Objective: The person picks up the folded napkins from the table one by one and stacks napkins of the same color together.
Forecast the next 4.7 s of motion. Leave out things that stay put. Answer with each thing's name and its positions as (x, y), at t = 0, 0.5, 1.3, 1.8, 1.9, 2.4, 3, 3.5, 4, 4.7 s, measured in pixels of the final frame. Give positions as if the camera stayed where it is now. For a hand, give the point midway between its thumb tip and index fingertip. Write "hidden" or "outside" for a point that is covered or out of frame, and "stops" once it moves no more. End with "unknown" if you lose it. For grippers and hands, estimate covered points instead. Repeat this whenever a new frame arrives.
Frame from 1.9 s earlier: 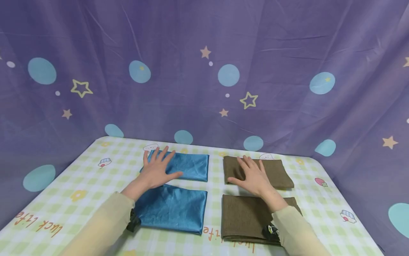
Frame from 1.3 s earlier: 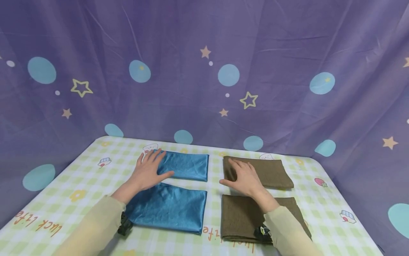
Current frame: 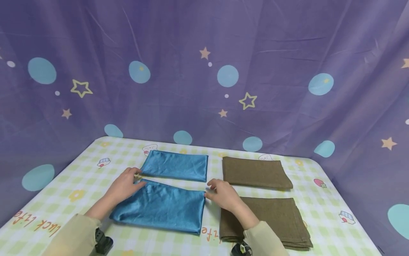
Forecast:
left hand: (138, 178) (133, 186) (139, 182) (139, 187) (139, 187) (139, 186) (140, 184) (141, 181) (139, 181) (141, 178)
right hand: (201, 189) (197, 193) (197, 197) (198, 198) (197, 199) (197, 199) (198, 195) (199, 193) (197, 189) (197, 185)

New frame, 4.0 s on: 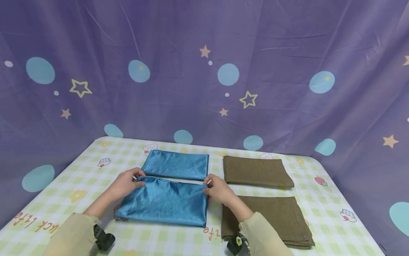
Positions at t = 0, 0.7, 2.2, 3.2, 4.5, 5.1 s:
folded blue satin napkin: (166, 201) (167, 198) (170, 187) (171, 170) (173, 160) (174, 160)
left hand: (140, 181) (141, 178) (140, 166) (142, 152) (146, 139) (148, 138)
right hand: (199, 189) (198, 185) (201, 173) (201, 161) (201, 151) (202, 151)

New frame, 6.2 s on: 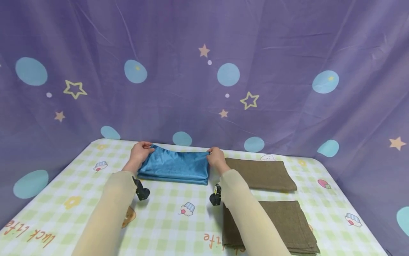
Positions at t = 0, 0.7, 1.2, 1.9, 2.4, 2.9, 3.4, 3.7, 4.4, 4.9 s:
left hand: (148, 146) (142, 151) (140, 151) (149, 149) (165, 156) (181, 167) (194, 179) (204, 188) (221, 199) (222, 204)
right hand: (204, 155) (207, 157) (206, 161) (208, 166) (212, 171) (223, 179) (240, 184) (250, 189) (271, 194) (285, 201)

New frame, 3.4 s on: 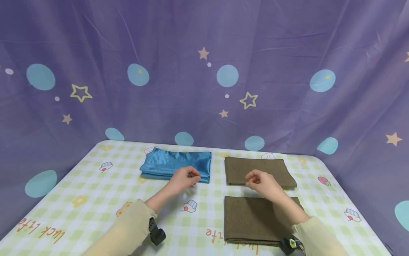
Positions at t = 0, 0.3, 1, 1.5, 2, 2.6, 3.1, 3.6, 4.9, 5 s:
folded brown napkin: (267, 219) (267, 219) (267, 219) (267, 219) (267, 220) (266, 219) (266, 219) (266, 216) (264, 196) (264, 194)
left hand: (196, 177) (205, 186) (223, 196) (224, 201) (224, 202) (225, 201) (225, 200) (226, 197) (225, 178) (224, 176)
right hand: (241, 181) (251, 186) (271, 191) (285, 197) (292, 203) (292, 204) (291, 205) (292, 201) (288, 178) (287, 175)

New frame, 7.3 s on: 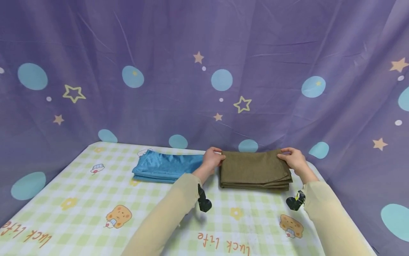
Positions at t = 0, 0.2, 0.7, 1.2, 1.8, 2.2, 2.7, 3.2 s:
left hand: (220, 154) (219, 153) (218, 157) (218, 162) (217, 168) (217, 171) (217, 173) (217, 179)
right hand: (275, 152) (273, 152) (271, 155) (271, 162) (275, 170) (277, 173) (279, 176) (278, 178)

